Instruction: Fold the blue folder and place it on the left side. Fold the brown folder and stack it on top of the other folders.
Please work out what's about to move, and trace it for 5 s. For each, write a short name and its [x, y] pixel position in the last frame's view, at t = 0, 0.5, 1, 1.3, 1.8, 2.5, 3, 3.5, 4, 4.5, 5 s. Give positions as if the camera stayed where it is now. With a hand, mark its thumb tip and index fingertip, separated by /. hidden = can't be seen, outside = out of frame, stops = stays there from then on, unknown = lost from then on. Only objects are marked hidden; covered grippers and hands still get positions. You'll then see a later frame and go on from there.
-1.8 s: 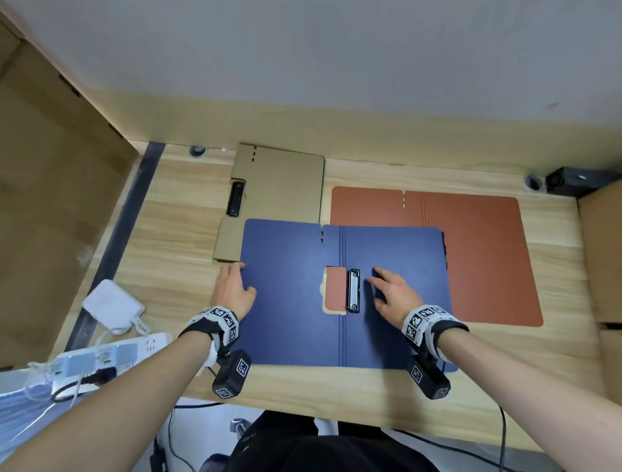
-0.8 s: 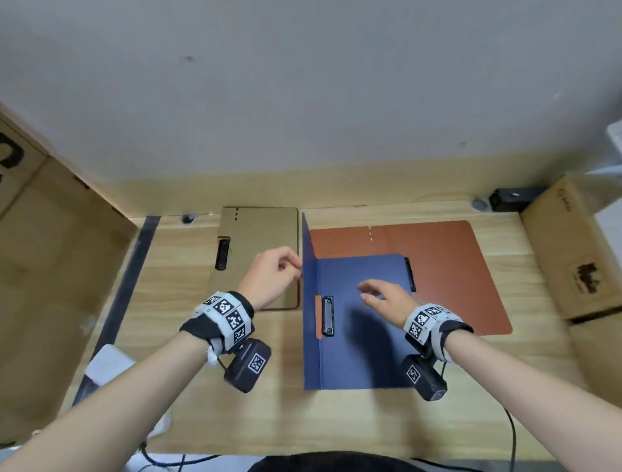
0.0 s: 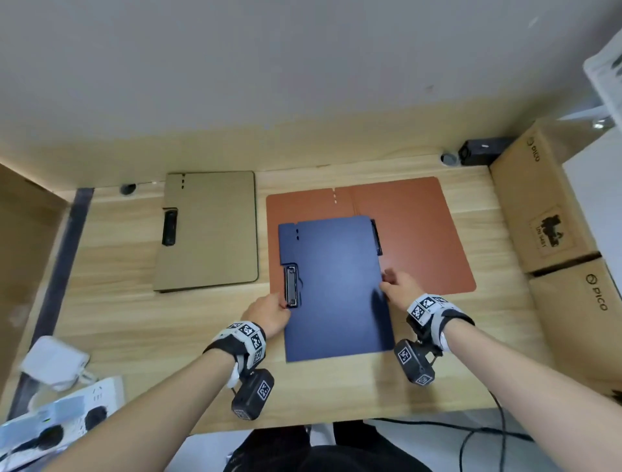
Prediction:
blue clipboard folder: [333, 288] [326, 284] [253, 234] [219, 227] [213, 225] [201, 227] stops
brown clipboard folder: [391, 236] [391, 236] [391, 236] [391, 236] [391, 236] [391, 236] [391, 236] [391, 236] [306, 245] [328, 253] [341, 251]
left hand: [284, 311]/[288, 309] [281, 316]/[271, 318] [206, 263]/[201, 267] [172, 254]/[171, 252] [166, 252]/[159, 247] [176, 254]/[171, 237] [273, 293]/[271, 278] [280, 292]/[276, 282] [221, 259]/[213, 250] [297, 236]/[289, 242] [301, 267]/[305, 262]
right hand: [380, 287]/[380, 282] [362, 289]/[368, 282] [288, 238]/[297, 232] [251, 226]/[258, 225] [244, 225]/[257, 223] [294, 235]/[300, 222] [376, 277]/[381, 250] [380, 288]/[385, 266] [315, 294]/[314, 266] [344, 229]/[340, 230] [395, 260]/[401, 252]

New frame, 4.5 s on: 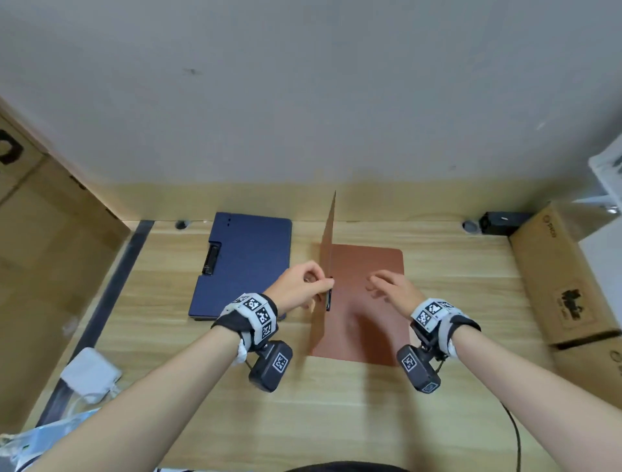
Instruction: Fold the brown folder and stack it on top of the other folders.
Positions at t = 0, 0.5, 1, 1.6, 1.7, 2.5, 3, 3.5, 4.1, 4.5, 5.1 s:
blue clipboard folder: [244, 264] [244, 264] [244, 264] [244, 264] [244, 264] [212, 230] [218, 231] [305, 212] [317, 233] [321, 231] [324, 231]
brown clipboard folder: [355, 300] [365, 300] [362, 299] [286, 266] [265, 262] [246, 264] [260, 271] [315, 256] [318, 274] [320, 277] [322, 270]
khaki clipboard folder pile: hidden hidden hidden hidden hidden hidden hidden [326, 214] [327, 225] stops
left hand: [332, 280]/[324, 284] [328, 311]/[331, 307] [324, 328]/[321, 322] [244, 294]/[245, 288] [226, 289]/[227, 281] [227, 259]/[210, 263] [235, 272]/[225, 266] [287, 271]/[273, 247] [288, 274]/[267, 240] [265, 217]/[257, 210] [265, 206]/[279, 214]
right hand: [371, 279]/[366, 280] [416, 314]/[422, 308] [403, 328]/[411, 320] [319, 291]/[332, 281] [300, 286]/[312, 276] [274, 271]/[294, 265] [289, 286]/[304, 276] [346, 271]/[357, 253] [350, 262]/[367, 237] [367, 223]/[371, 221] [378, 211]/[373, 214]

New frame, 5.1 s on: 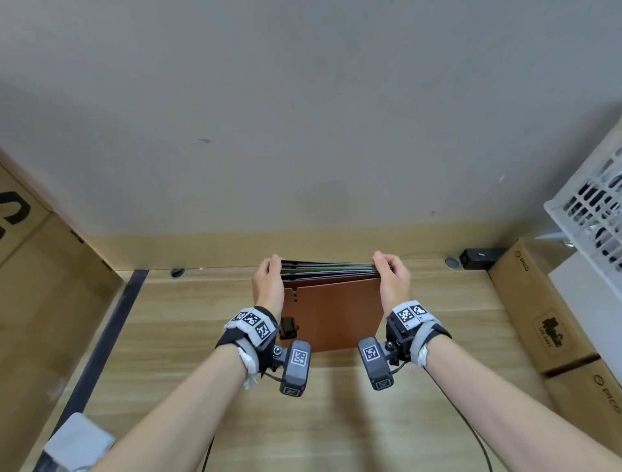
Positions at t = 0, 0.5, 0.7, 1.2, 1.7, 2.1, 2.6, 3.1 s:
blue clipboard folder: [328, 276] [329, 275] [339, 277] [340, 270] [327, 266] [325, 268] hidden hidden
brown clipboard folder: [330, 314] [330, 313] [335, 315] [336, 310] [334, 305] [330, 307] [293, 295] [200, 325]
left hand: [275, 255]/[287, 262] [274, 259]/[289, 256] [305, 260]/[304, 254] [323, 282]/[306, 264] [307, 289]/[267, 247] [298, 327]/[289, 311] [259, 309]/[257, 293] [165, 320]/[161, 311]
right hand: [377, 256]/[372, 259] [378, 257]/[370, 258] [379, 259]/[370, 261] [370, 270]/[374, 271] [367, 303]/[370, 282] [368, 314]/[368, 295] [329, 301]/[331, 290] [233, 322]/[239, 318]

